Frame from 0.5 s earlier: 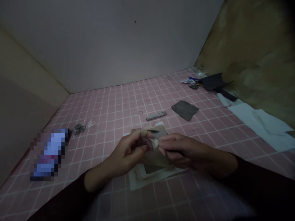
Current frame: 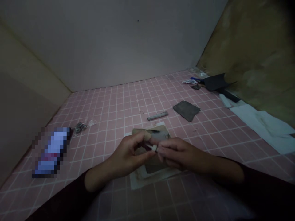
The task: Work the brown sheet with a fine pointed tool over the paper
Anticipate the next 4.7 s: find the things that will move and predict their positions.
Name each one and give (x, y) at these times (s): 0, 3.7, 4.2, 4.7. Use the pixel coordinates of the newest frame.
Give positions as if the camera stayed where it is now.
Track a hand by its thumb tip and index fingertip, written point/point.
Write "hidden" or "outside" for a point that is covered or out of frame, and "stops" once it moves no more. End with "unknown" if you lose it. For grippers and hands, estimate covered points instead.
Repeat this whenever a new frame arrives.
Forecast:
thin dark tool with a pale tip: (157, 149) (158, 147) (154, 156) (149, 168)
left hand: (155, 153)/(156, 147) (155, 152)/(156, 145) (155, 153)/(156, 148) (148, 143)/(153, 147)

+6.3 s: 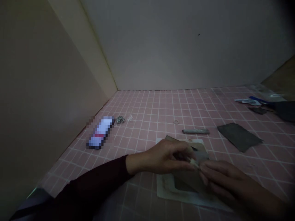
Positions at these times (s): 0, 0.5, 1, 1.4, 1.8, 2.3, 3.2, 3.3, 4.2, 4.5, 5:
thin dark tool with a pale tip: (197, 166) (193, 161) (194, 161) (194, 161) (199, 165) (195, 162) (200, 166) (201, 167) (203, 167) (195, 163) (202, 167)
left hand: (198, 173)/(195, 164) (196, 167)/(192, 161) (196, 171)/(196, 168) (195, 165)/(192, 161) (195, 170)/(197, 167) (194, 164)/(193, 162) (193, 165)/(193, 161) (193, 165)/(194, 164) (193, 165)/(194, 165) (193, 163)/(194, 160) (193, 166)/(195, 164)

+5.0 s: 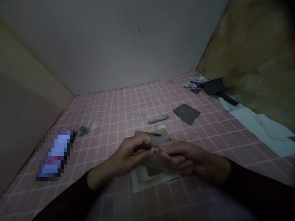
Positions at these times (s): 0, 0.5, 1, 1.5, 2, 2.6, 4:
thin dark tool with a pale tip: (161, 151) (155, 148) (162, 152) (155, 146) (154, 147) (162, 152) (158, 154)
left hand: (154, 153)/(155, 150) (153, 150)/(154, 147) (153, 154)/(155, 152) (154, 150)/(154, 144) (155, 150)/(153, 144) (155, 154)/(157, 151) (156, 157)/(156, 153)
right hand: (162, 149)/(168, 158) (160, 156)/(163, 163) (162, 151)/(168, 160) (164, 154)/(159, 156) (164, 156)/(164, 161) (162, 151)/(170, 160) (159, 152)/(167, 163)

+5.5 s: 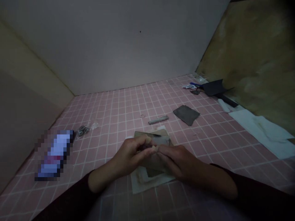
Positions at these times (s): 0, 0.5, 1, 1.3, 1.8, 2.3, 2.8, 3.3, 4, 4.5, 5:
thin dark tool with a pale tip: (155, 149) (160, 155) (157, 150) (162, 154) (156, 148) (161, 153) (156, 149) (161, 155) (161, 154) (156, 149) (162, 152)
left hand: (154, 150)/(154, 150) (155, 156)/(157, 154) (154, 152)/(154, 149) (155, 155)/(157, 155) (154, 150)/(153, 148) (154, 154)/(156, 153) (154, 151)/(154, 149) (154, 154)/(155, 152) (155, 155)/(155, 153) (154, 151)/(154, 149) (154, 154)/(155, 152)
right hand: (160, 156)/(163, 164) (161, 153)/(169, 162) (159, 155)/(167, 165) (162, 151)/(169, 160) (160, 156)/(163, 164) (162, 152)/(170, 162) (160, 157)/(165, 166) (161, 153)/(171, 164) (161, 151)/(168, 161) (160, 157)/(166, 166) (161, 150)/(168, 160)

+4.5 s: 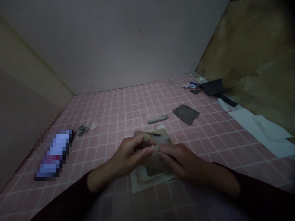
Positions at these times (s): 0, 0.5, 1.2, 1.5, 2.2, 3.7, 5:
thin dark tool with a pale tip: (155, 149) (161, 151) (155, 148) (162, 152) (154, 147) (160, 154) (159, 152)
right hand: (159, 156)/(165, 165) (161, 149)/(168, 159) (160, 155)/(166, 165) (162, 150)/(169, 160) (161, 154)/(160, 159) (160, 150)/(169, 161) (158, 153)/(171, 167)

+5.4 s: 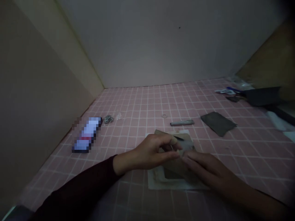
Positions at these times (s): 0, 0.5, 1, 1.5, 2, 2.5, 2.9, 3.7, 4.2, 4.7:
thin dark tool with a pale tip: (182, 153) (185, 158) (184, 155) (183, 157) (182, 153) (183, 155) (182, 154) (180, 151) (188, 156) (180, 152)
left hand: (181, 158)/(182, 152) (179, 156)/(182, 153) (179, 155)/(181, 152) (180, 157)/(183, 151) (179, 156)/(182, 145) (179, 157)/(182, 149) (181, 156)/(182, 148) (180, 154)/(178, 145) (179, 156)/(183, 150) (180, 154)/(178, 145)
right hand: (182, 159)/(190, 175) (186, 157)/(197, 173) (186, 154)/(196, 170) (185, 158)/(196, 176) (185, 155)/(196, 173) (184, 160)/(197, 177) (184, 157)/(196, 174) (184, 160)/(192, 172) (191, 157)/(199, 168) (183, 161)/(192, 173)

